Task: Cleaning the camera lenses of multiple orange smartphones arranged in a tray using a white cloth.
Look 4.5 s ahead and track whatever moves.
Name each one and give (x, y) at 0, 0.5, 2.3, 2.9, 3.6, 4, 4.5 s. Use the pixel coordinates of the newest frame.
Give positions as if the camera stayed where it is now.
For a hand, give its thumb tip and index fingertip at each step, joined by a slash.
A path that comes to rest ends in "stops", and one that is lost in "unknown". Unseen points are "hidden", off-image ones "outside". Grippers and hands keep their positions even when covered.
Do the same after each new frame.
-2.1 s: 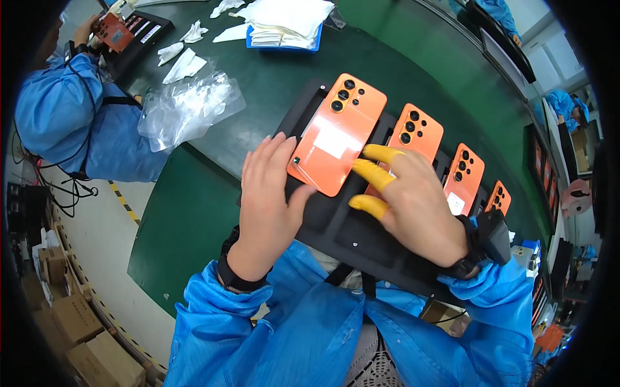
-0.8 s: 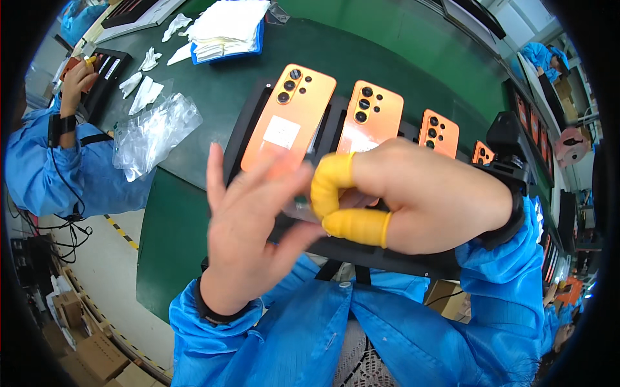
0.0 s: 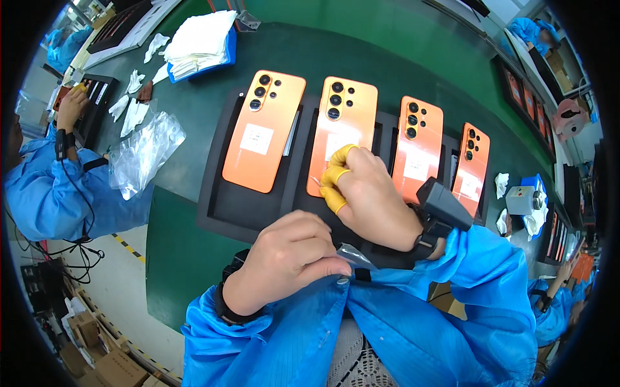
clear protective film: (353, 257) (351, 236) (430, 264) (431, 264) (410, 249) (425, 257) (468, 282)
clear protective film: (418, 152) (418, 152) (412, 153) (408, 153) (463, 95) (493, 102) (454, 280)
left hand: (348, 273)/(328, 253) (345, 226)/(326, 223) (407, 278)/(400, 260) (414, 277)/(403, 262) (402, 236)/(394, 229) (410, 253)/(404, 234) (440, 291)/(433, 275)
right hand: (331, 191)/(334, 184) (344, 151)/(345, 152) (387, 208)/(389, 197) (395, 202)/(397, 193) (518, 74)/(503, 67) (519, 161)/(511, 153) (460, 221)/(468, 197)

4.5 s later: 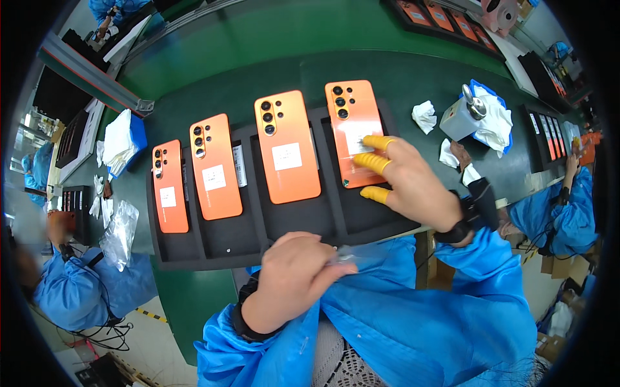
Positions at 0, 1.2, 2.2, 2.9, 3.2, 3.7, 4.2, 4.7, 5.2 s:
clear protective film: (356, 134) (372, 220) hidden hidden hidden hidden hidden hidden hidden
white cleaning cloth: (471, 175) (471, 175) (471, 175) (470, 179) (486, 172) (502, 137) (356, 230) (351, 228) (351, 224)
left hand: (354, 270)/(332, 256) (387, 238)/(361, 216) (334, 253)/(332, 235) (329, 241)/(328, 236) (328, 242)/(328, 237) (331, 245)/(329, 239) (342, 229)/(343, 219) (343, 233)/(345, 226) (339, 246)/(332, 233)
right hand: (370, 185)/(365, 156) (394, 212)/(372, 206) (460, 258)/(466, 249) (470, 197)/(467, 181) (496, 181)/(487, 162) (501, 152)/(496, 131) (370, 214)/(347, 206) (359, 225)/(352, 203) (360, 225)/(356, 206)

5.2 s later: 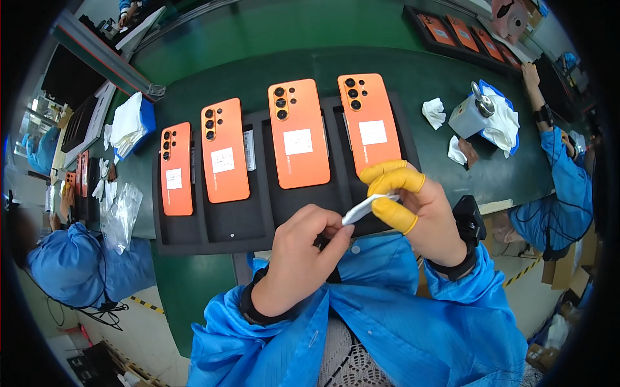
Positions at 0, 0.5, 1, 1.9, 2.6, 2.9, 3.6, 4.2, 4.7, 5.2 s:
white cleaning cloth: (362, 208) (354, 210) (485, 110) (391, 81) (350, 89) (348, 103) (350, 116) (366, 105) (379, 98) (358, 88)
left hand: (347, 234)/(341, 220) (350, 228)/(353, 210) (344, 229)/(346, 204) (374, 256)/(368, 202) (387, 248)/(365, 199) (384, 246)/(364, 201) (366, 235)/(366, 200) (363, 233)/(364, 200) unknown
right hand: (371, 211)/(367, 191) (377, 226)/(372, 206) (489, 141)/(489, 118) (413, 93)/(399, 81) (370, 104)/(368, 103) (373, 118)/(361, 106) (375, 134)/(362, 119) (380, 128)/(373, 118) (390, 116)/(386, 106) (376, 109)/(372, 99)

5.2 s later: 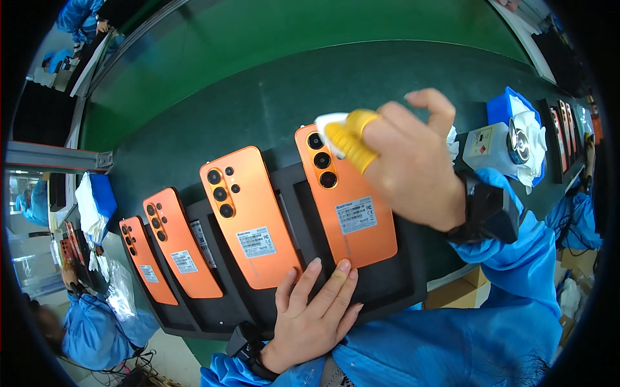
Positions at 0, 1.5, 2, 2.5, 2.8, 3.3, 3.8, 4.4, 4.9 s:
white cleaning cloth: (330, 131) (332, 117) (361, 116) (534, 121) (529, 146) (241, 205) (236, 174) (240, 192) (226, 143)
right hand: (360, 160)/(353, 146) (362, 146)/(363, 144) (386, 149)/(387, 147) (539, 154)/(538, 133) (536, 174)/(537, 153) (275, 209)/(252, 200) (270, 193)/(261, 189) (271, 199)/(274, 197) (254, 161)/(265, 164)

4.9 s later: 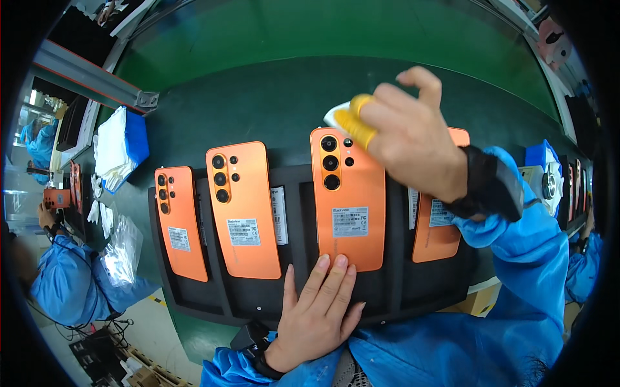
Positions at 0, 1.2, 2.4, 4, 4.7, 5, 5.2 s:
white cleaning cloth: (336, 116) (327, 129) (380, 142) (242, 181) (235, 191) (247, 154) (237, 182)
left hand: (356, 307)/(352, 270) (354, 307)/(351, 271) (350, 307)/(347, 270) (305, 305)/(276, 266) unknown
right hand: (362, 142)/(370, 149) (357, 145)/(353, 137) (400, 169)/(400, 160) (272, 205)/(274, 204) (265, 208)/(256, 202) (276, 173)/(270, 167) (268, 189)/(262, 183)

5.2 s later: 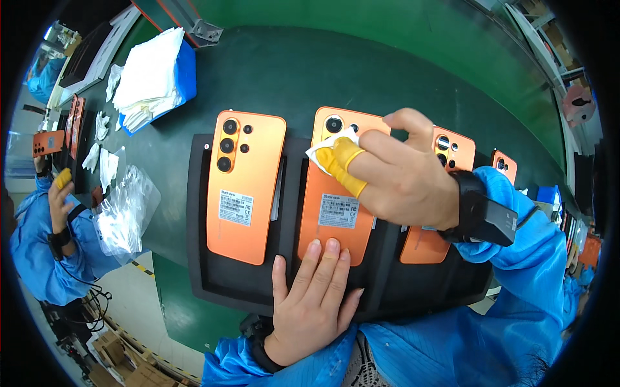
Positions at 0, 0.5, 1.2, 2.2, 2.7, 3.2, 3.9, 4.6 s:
white cleaning cloth: (325, 153) (335, 102) (365, 111) (366, 162) (344, 141) (327, 110) (393, 174) (239, 147)
right hand: (361, 168)/(357, 161) (357, 123)/(359, 111) (386, 142)/(378, 128) (389, 195)/(388, 189) (377, 166)/(373, 165) (362, 128)/(356, 122) (418, 183)/(397, 170) (276, 166)/(281, 165)

